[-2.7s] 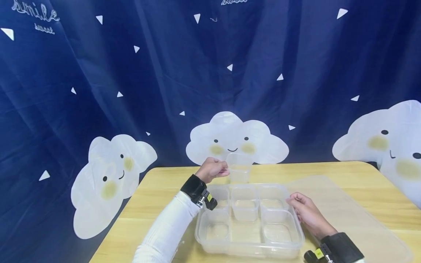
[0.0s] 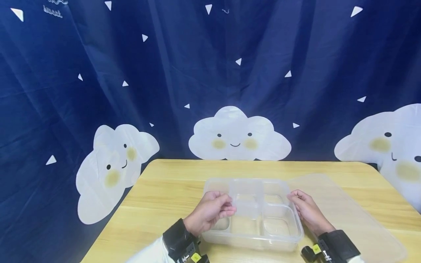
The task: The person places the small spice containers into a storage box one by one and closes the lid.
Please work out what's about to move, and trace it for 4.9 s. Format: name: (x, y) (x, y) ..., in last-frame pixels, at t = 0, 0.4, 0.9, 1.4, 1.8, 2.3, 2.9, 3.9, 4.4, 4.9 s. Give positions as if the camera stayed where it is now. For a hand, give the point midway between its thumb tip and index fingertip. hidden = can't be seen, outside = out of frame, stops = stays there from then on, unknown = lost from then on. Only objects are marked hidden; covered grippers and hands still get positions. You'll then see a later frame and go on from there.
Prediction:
small clear plastic spice container: (247, 197) (247, 203) (248, 211) (248, 212) (248, 214) (248, 219) stops
left hand: (230, 201) (231, 207) (234, 215) (236, 217) (235, 218) (235, 221) (234, 220) (212, 193) (222, 191) (225, 197)
right hand: (288, 198) (288, 199) (288, 198) (288, 198) (287, 198) (287, 198) (287, 198) (296, 196) (282, 194) (289, 192)

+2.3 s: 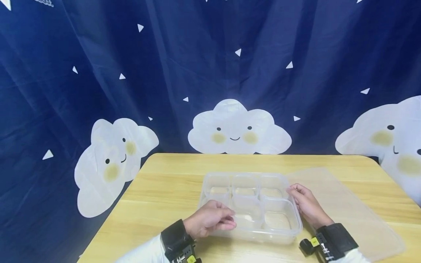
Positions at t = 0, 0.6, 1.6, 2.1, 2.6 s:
left hand: (234, 215) (234, 215) (211, 188) (221, 186) (224, 192)
right hand: (287, 192) (287, 193) (296, 191) (282, 189) (289, 187)

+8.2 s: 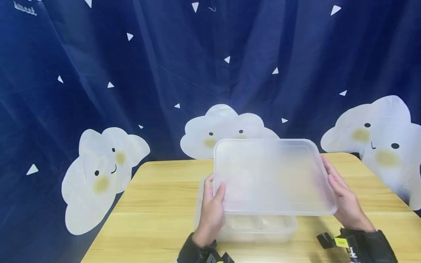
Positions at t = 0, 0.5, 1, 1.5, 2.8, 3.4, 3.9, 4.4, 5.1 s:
translucent storage box lid: (273, 177) (258, 185) (250, 192) (246, 198) (246, 201) stops
left hand: (220, 177) (204, 181) (198, 190) (196, 197) (196, 201) (196, 202) (198, 202) (198, 183) (205, 180)
right hand: (325, 167) (304, 174) (292, 180) (287, 186) (282, 191) (281, 191) (283, 191) (281, 177) (266, 175)

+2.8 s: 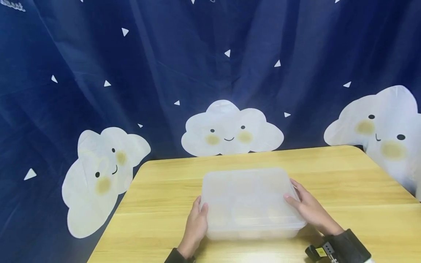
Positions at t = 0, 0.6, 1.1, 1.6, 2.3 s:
left hand: (201, 200) (200, 200) (203, 201) (202, 181) (208, 178)
right hand: (288, 187) (286, 188) (288, 187) (286, 173) (270, 172)

